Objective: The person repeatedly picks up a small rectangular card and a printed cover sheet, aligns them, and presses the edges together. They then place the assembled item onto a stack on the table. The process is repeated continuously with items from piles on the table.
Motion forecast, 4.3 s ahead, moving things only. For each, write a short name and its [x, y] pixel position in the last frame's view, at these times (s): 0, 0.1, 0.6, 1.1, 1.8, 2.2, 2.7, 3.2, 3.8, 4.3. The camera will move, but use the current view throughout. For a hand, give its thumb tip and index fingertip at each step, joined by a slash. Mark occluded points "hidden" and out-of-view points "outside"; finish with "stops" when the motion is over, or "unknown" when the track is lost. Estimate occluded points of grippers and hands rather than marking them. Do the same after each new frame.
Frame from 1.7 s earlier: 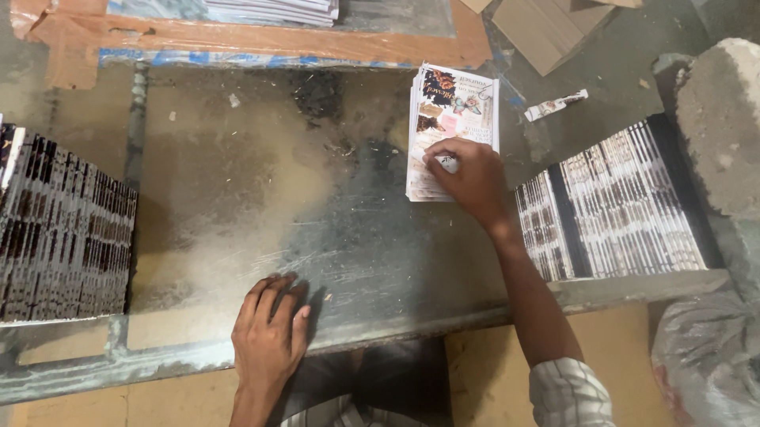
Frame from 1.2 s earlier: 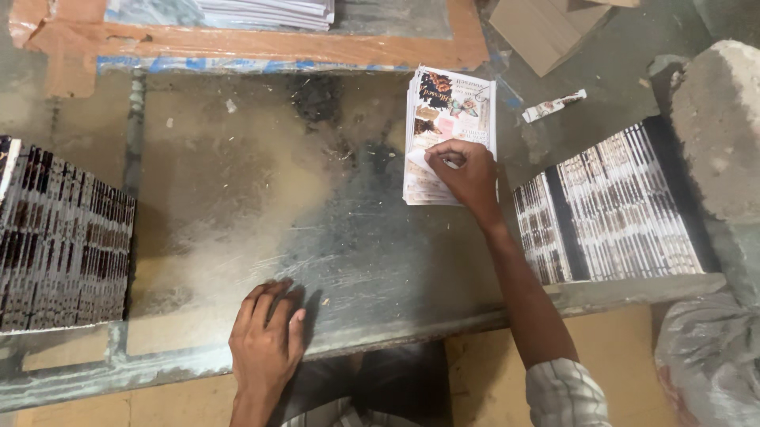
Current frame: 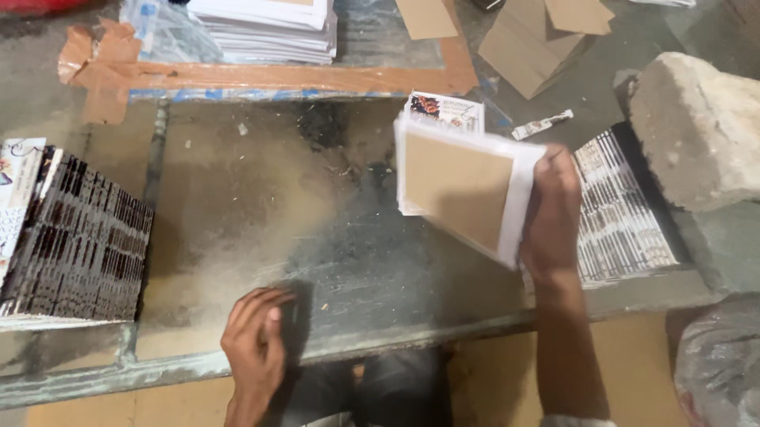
cardboard card with printed cover sheet: [465, 192] [453, 243] [401, 356] [356, 306] [349, 279] [352, 275] [354, 283] [343, 275] [359, 317] [364, 309]
left hand: [281, 301]/[288, 289] [278, 290]/[280, 267] [355, 366]/[385, 343] [320, 297]/[345, 264] [321, 277]/[335, 239] [331, 279]/[346, 255] [378, 294]/[346, 244] [342, 289]/[306, 241] [343, 271]/[326, 274] [339, 277]/[344, 278]
right hand: [545, 164]/[528, 161] [526, 190]/[508, 187] [471, 310]/[443, 264] [394, 268]/[389, 251] [395, 257]/[378, 238] [362, 284]/[356, 239] [385, 283]/[402, 232] [344, 287]/[356, 238] [361, 327]/[393, 259] [372, 319]/[448, 265]

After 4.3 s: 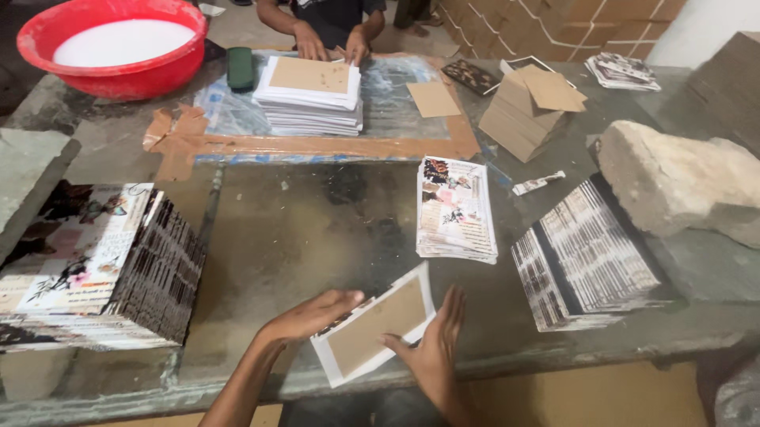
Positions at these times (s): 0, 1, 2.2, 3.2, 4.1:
cardboard card with printed cover sheet: [376, 326] [392, 320] [356, 311] [378, 305] [378, 337]
left hand: [355, 293]/[359, 297] [366, 307]/[394, 285] [327, 314]/[320, 292] [344, 310]/[345, 326] [346, 272]/[356, 294]
right hand: [383, 338]/[455, 289] [418, 314]/[418, 293] [406, 322]/[437, 278] [398, 304]/[445, 260] [415, 279]/[399, 291]

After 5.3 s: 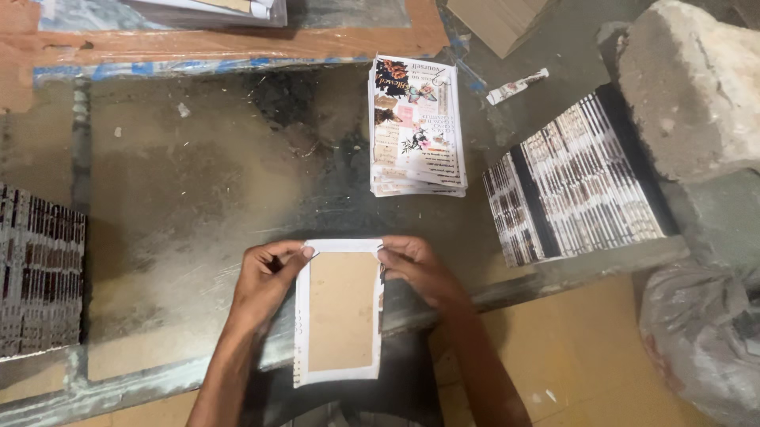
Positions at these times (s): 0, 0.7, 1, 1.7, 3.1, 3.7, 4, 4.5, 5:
cardboard card with printed cover sheet: [340, 311] [341, 335] [342, 342] [342, 339] [364, 310] [356, 316] [338, 333] [337, 345] [343, 343]
left hand: [314, 249]/[319, 251] [321, 307]/[330, 272] [323, 307]/[330, 285] [379, 255]/[381, 229] [321, 259]/[338, 275] [326, 271]/[334, 270] [316, 283]/[321, 271] [329, 322]/[334, 292] [299, 240]/[311, 219]
right hand: [379, 255]/[367, 251] [366, 300]/[359, 264] [359, 312]/[350, 269] [360, 304]/[367, 272] [399, 263]/[381, 266] [390, 262]/[381, 271] [372, 280]/[370, 274] [356, 325]/[350, 272] [359, 327]/[353, 290]

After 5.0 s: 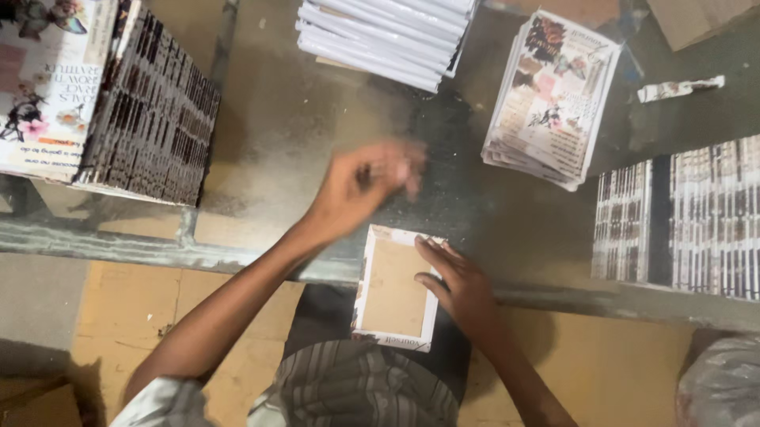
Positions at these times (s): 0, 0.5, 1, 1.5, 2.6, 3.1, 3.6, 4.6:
cardboard card with printed cover sheet: [398, 287] [392, 295] [392, 293] [397, 289] [112, 111] [136, 115] hidden hidden
cardboard card with printed cover sheet: [555, 95] [555, 95] [555, 95] [555, 95] [555, 95] [555, 95] [552, 95] [457, 279]
left hand: [404, 175]/[419, 158] [451, 202]/[460, 180] [479, 248]/[494, 232] [438, 276]/[404, 274] outside [139, 213]/[33, 152] [195, 209]/[151, 168] [423, 274]/[475, 180]
right hand: [416, 278]/[421, 242] [411, 283]/[451, 239] [410, 282]/[500, 238] [401, 302]/[473, 241] [430, 254]/[466, 218] [432, 253]/[471, 218] [510, 167]/[533, 138] [569, 250]/[559, 228]

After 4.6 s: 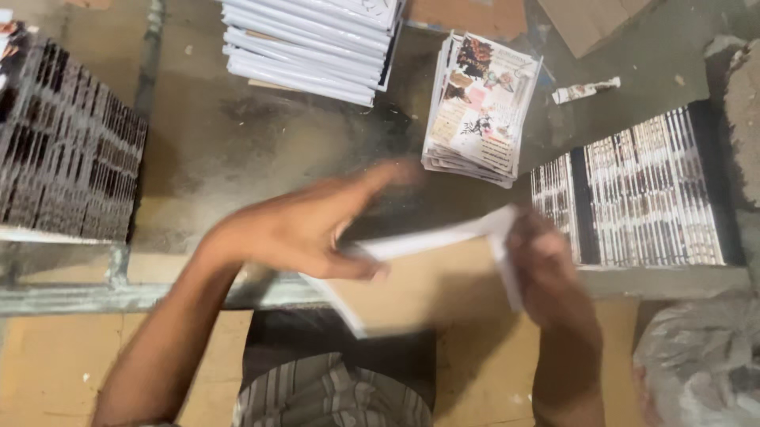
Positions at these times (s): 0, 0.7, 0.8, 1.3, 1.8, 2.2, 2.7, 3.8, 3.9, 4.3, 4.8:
cardboard card with printed cover sheet: [422, 275] [367, 267] [370, 240] [371, 238] [370, 237] [369, 235] [405, 261] [378, 237] [377, 235] [385, 238] [375, 231]
left hand: [387, 272]/[428, 177] [319, 255]/[354, 227] [315, 222]/[352, 197] [325, 233]/[341, 207] [343, 238]/[333, 195] [364, 201]/[349, 181] [349, 203]/[379, 171] [350, 234]/[375, 203] [347, 236]/[372, 205] [321, 234]/[310, 197] [379, 187]/[354, 173]
right hand: [523, 238]/[513, 219] [413, 245]/[414, 228] [413, 221]/[416, 201] [386, 242]/[400, 193] [384, 252]/[408, 202] [356, 266]/[400, 183] [432, 279]/[424, 265] [413, 231]/[403, 203] [380, 246]/[381, 203] [406, 259]/[463, 200] [373, 267]/[432, 195]

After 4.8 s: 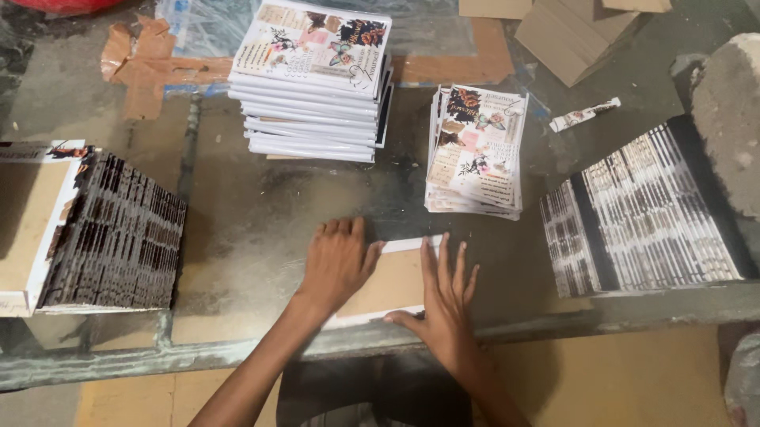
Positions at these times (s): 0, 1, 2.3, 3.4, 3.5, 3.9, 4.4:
cardboard card with printed cover sheet: [382, 282] [387, 321] [382, 328] [382, 327] [381, 325] [379, 332] [380, 331]
left hand: [379, 242]/[357, 230] [353, 266]/[369, 274] [348, 274]/[358, 266] [323, 195]/[337, 192] [366, 193]/[368, 179] [401, 213]/[414, 185] [391, 207]/[389, 199]
right hand: [384, 318]/[431, 243] [431, 269]/[423, 271] [419, 273]/[424, 252] [399, 310]/[393, 278] [400, 310]/[396, 279] [398, 315]/[437, 253] [389, 362]/[444, 273]

